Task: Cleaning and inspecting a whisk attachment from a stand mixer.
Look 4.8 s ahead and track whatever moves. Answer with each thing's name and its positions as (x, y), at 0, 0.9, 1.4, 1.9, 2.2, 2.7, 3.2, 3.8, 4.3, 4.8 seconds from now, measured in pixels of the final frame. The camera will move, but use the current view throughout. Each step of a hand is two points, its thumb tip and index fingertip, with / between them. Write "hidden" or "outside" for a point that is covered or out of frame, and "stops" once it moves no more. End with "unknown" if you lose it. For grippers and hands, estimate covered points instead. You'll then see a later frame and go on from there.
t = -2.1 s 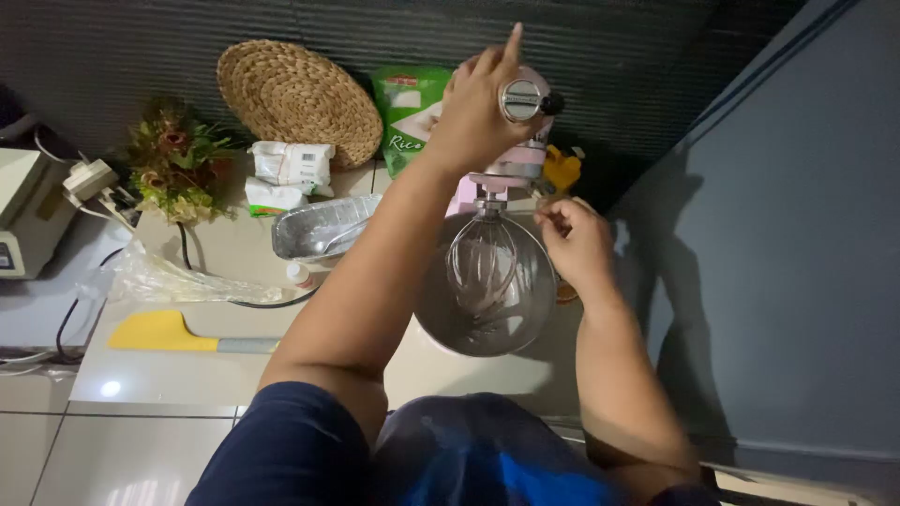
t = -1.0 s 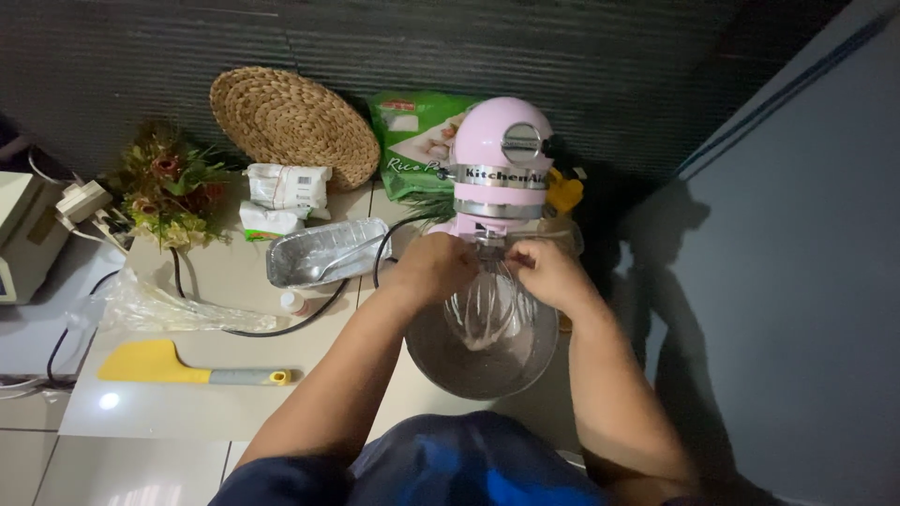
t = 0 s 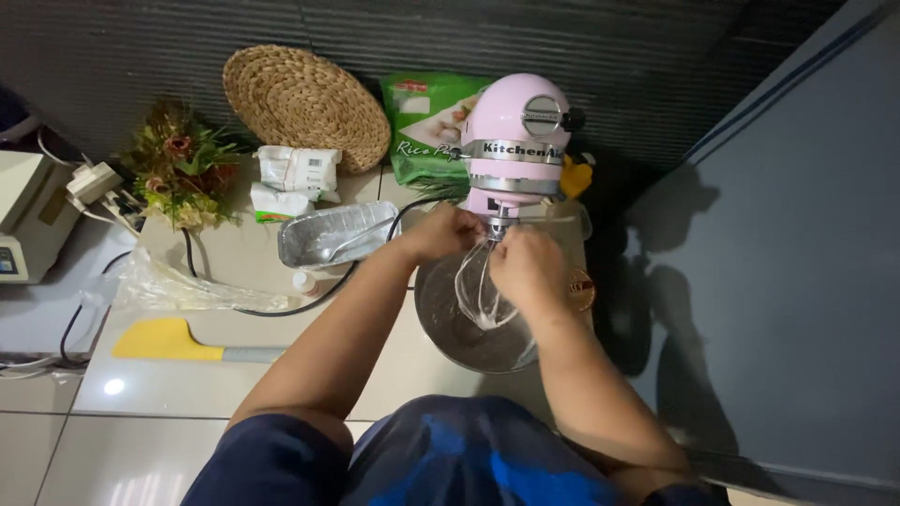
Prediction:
metal wire whisk attachment: (485, 277) (491, 298) (476, 281) (474, 290) (476, 285) (464, 284) stops
left hand: (479, 242)/(477, 242) (500, 284)/(478, 266) (447, 254)/(433, 241) (456, 278)/(439, 254) (470, 295)/(459, 260) (434, 269)/(420, 245) (454, 295)/(455, 263) (437, 287)/(427, 255) (450, 298)/(451, 266) (440, 277)/(428, 249)
right hand: (501, 250)/(508, 254) (504, 293)/(510, 296) (524, 305)/(523, 299) (521, 298)/(523, 282) (497, 294)/(496, 289) (512, 307)/(508, 299) (491, 298)/(494, 284) (517, 305)/(520, 284) (513, 286)/(514, 269) (521, 297)/(517, 287)

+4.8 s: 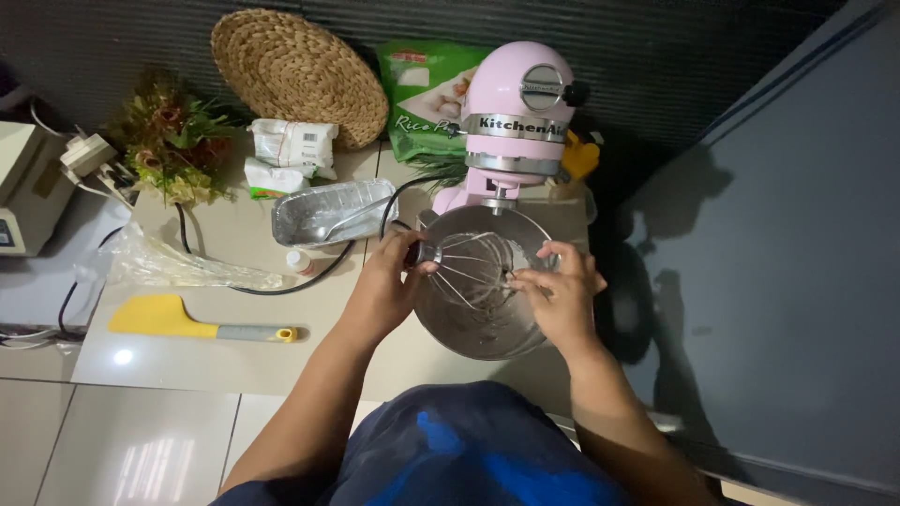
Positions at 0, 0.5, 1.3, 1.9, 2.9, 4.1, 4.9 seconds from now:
left hand: (436, 266)/(425, 235) (442, 287)/(461, 252) (440, 287)/(449, 253) (444, 284)/(446, 256) (456, 275)/(439, 239) (433, 281)/(433, 248) (433, 281)/(439, 254)
right hand: (520, 287)/(516, 277) (500, 285)/(491, 281) (530, 279)/(524, 261) (514, 285)/(507, 275) (505, 289)/(504, 281) (521, 287)/(522, 273) (520, 282)/(515, 276)

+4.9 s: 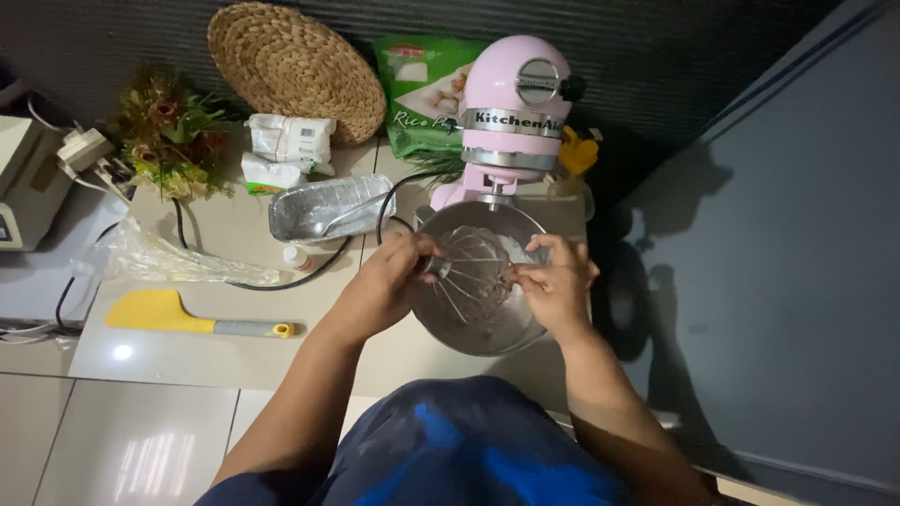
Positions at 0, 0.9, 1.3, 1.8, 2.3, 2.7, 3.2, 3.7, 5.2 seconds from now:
left hand: (431, 279)/(437, 251) (438, 283)/(452, 244) (429, 266)/(429, 232) (437, 283)/(450, 253) (436, 269)/(432, 236) (437, 288)/(455, 250) (440, 272)/(426, 233) (440, 281)/(451, 251) (419, 270)/(414, 241)
right hand: (519, 280)/(514, 273) (496, 273)/(495, 267) (516, 276)/(512, 262) (508, 269)/(504, 263) (516, 268)/(521, 254) (502, 268)/(496, 263) (523, 267)/(519, 258) (507, 268)/(510, 253) (537, 294)/(583, 249)

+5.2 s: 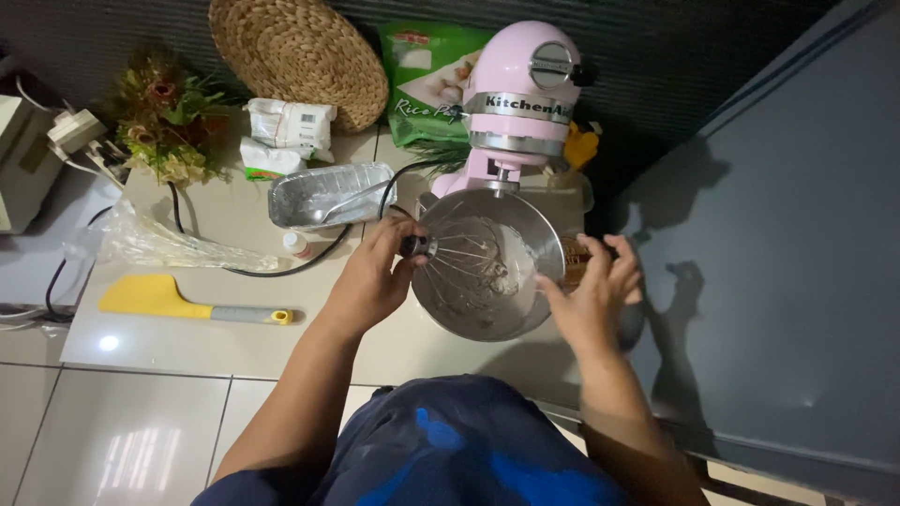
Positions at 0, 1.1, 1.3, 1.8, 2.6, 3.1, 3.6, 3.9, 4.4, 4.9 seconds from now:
metal wire whisk attachment: (460, 261) (452, 258) (454, 253) (458, 250) (462, 271) (464, 269) (465, 275) (469, 277) (469, 273) (471, 270)
left hand: (423, 258)/(418, 228) (416, 258)/(410, 228) (418, 256)/(412, 226) (420, 254)/(413, 224) (413, 278)/(437, 257) (428, 287)/(451, 263) (432, 287)/(451, 260) (434, 289)/(459, 261) stops
right hand: (537, 284)/(583, 240) (629, 297)/(597, 260) (611, 286)/(590, 263) (531, 279)/(591, 248) (552, 291)/(601, 258) (543, 280)/(576, 247) (540, 281)/(564, 246) (542, 278)/(564, 248) (542, 281)/(563, 248) (543, 286)/(562, 251)

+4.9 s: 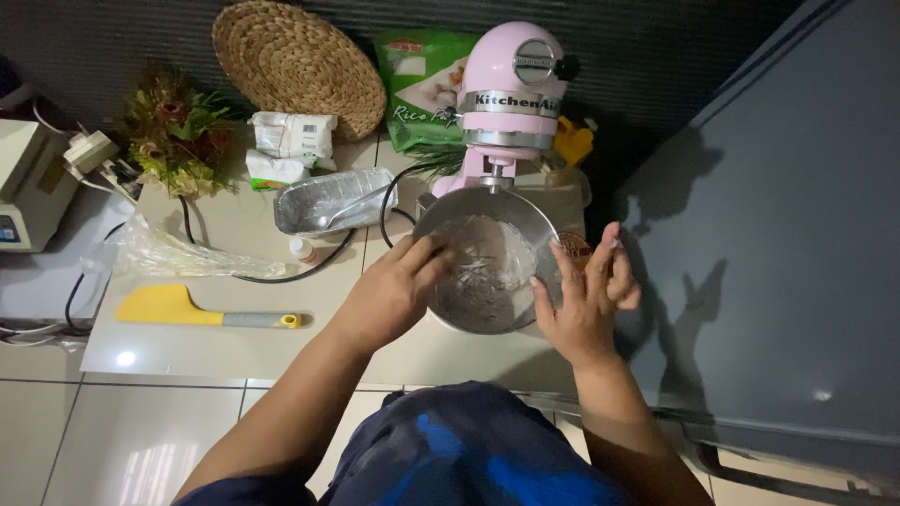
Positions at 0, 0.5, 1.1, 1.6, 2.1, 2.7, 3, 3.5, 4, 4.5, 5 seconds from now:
metal wire whisk attachment: (464, 266) (467, 265) (463, 275) (461, 271) (441, 255) (452, 261) (450, 257) (447, 256) (438, 253) (432, 250) (430, 243)
left hand: (433, 286)/(454, 254) (429, 287)/(452, 252) (435, 288)/(456, 254) (430, 292)/(455, 258) (383, 225)/(390, 221) (401, 221)/(409, 227) (397, 213)/(405, 222) (393, 209)/(399, 228) (383, 208)/(396, 230) (372, 208)/(385, 230) (371, 211)/(385, 231)
right hand: (539, 281)/(556, 246) (538, 278)/(557, 245) (538, 270)/(554, 235) (535, 262)/(549, 226) (540, 270)/(531, 250) (528, 280)/(506, 279) (543, 276)/(513, 272) (524, 287)/(485, 280) (533, 290)/(492, 291) (522, 291)/(504, 280) (543, 338)/(536, 324)

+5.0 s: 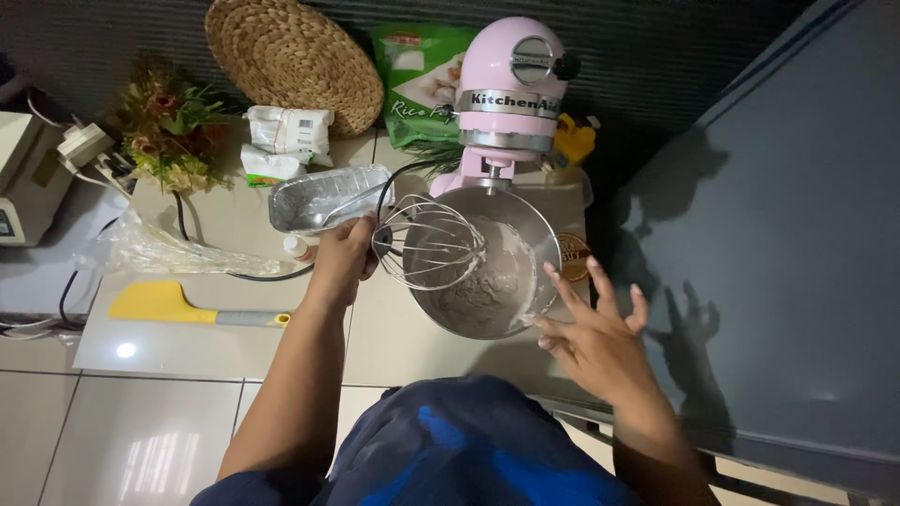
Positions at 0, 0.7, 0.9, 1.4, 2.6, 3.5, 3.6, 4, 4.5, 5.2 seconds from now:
metal wire whisk attachment: (429, 245) (436, 250) (431, 248) (432, 257) (440, 255) (440, 254) (439, 250) (449, 250) (442, 255) (451, 275)
left hand: (369, 212)/(384, 231) (379, 221)/(389, 234) (375, 223)/(384, 237) (376, 225)/(387, 234) (382, 220)/(388, 238) (379, 214)/(383, 231) (376, 213)/(382, 230) (387, 214)/(390, 227) (381, 223)/(383, 231) (403, 243)/(393, 242)
right hand: (541, 343)/(534, 328) (519, 297)/(508, 269) (490, 329)/(485, 286) (530, 284)/(541, 249) (542, 316)/(522, 292) (511, 334)/(503, 309) (526, 339)/(520, 325) (535, 328)/(519, 279) (562, 291)/(528, 264) (507, 305)/(495, 270)

